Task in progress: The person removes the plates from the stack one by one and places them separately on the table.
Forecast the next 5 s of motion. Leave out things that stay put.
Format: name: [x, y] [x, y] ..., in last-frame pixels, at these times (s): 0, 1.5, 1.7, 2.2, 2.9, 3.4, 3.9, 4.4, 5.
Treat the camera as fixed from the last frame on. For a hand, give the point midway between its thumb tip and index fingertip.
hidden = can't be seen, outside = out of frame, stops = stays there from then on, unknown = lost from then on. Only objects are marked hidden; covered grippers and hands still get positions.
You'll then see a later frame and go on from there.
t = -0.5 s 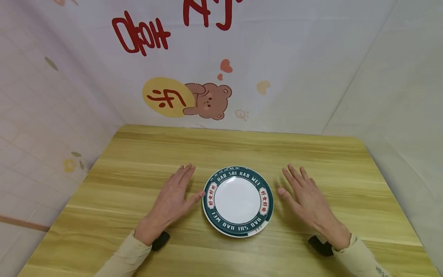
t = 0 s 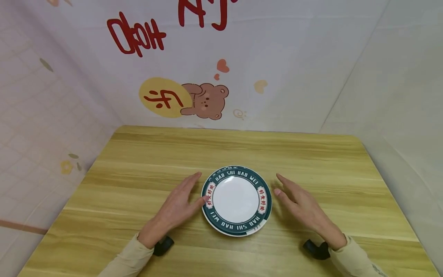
green-rimmed plate with HAO SHI HAO WEI lettering: [236, 199] [236, 199] [236, 199] [237, 200] [239, 199] [241, 200] [244, 200] [250, 200] [259, 195]
left hand: [204, 186] [209, 195] stops
right hand: [278, 183] [270, 189] [270, 189] [268, 190] [267, 191] [267, 192] [270, 192] [278, 190] [289, 187]

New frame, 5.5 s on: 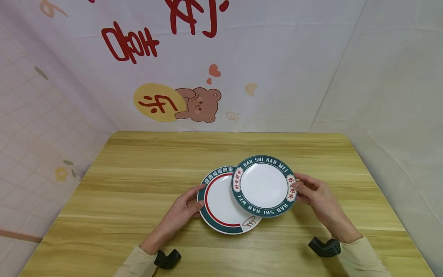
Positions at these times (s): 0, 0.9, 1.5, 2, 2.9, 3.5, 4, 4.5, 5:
green-rimmed plate with HAO SHI HAO WEI lettering: [264, 185] [283, 176] [295, 171] [302, 166] [309, 162] [310, 162] [310, 163] [308, 165] [308, 166]
right hand: [295, 180] [315, 174] [326, 170] [332, 168] [337, 165] stops

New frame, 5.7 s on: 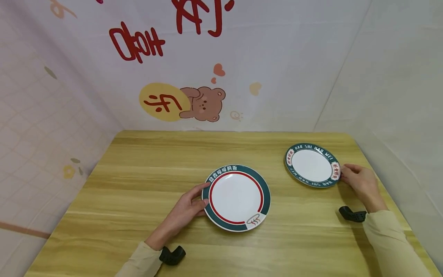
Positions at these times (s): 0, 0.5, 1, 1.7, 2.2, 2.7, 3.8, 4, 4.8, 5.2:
right hand: [346, 166] [334, 165] [303, 170] [276, 180] [268, 182] [266, 184] [269, 186] [270, 186] stops

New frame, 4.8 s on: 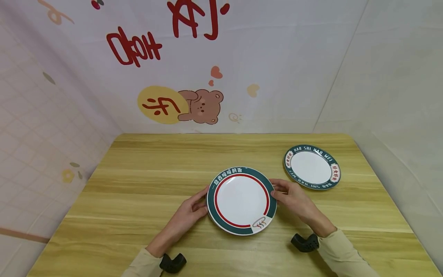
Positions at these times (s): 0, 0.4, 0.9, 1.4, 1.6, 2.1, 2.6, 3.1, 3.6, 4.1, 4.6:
green-rimmed plate with red ring: [242, 201] [242, 201] [243, 201] [249, 187] [251, 180] [254, 164] [253, 156] [254, 153] [255, 151] [253, 151] [251, 154]
right hand: [271, 188] [271, 187] [274, 188] [282, 179] [285, 174] [287, 161] [285, 156] [285, 152] [285, 150] [282, 150] [279, 152]

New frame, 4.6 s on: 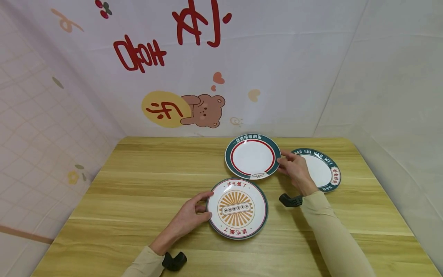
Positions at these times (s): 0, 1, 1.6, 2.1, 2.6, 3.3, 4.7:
right hand: [280, 155] [277, 159] [276, 160] [277, 162] [280, 162] [277, 172] [266, 196]

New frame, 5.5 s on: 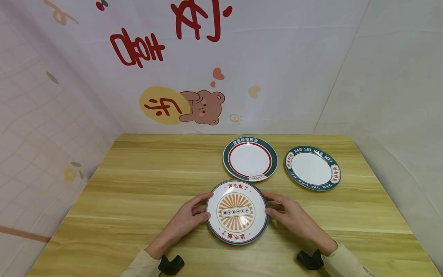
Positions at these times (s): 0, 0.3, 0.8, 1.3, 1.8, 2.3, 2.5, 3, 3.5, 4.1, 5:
white plate with orange sunburst pattern: [236, 212] [236, 212] [235, 211] [233, 211] [232, 211] [229, 209] [228, 209] [225, 209] [220, 205] [212, 196] [203, 185]
left hand: [212, 206] [210, 203] [209, 204] [208, 203] [208, 204] [204, 203] [201, 203] [198, 205] [192, 203] [183, 198] [176, 188]

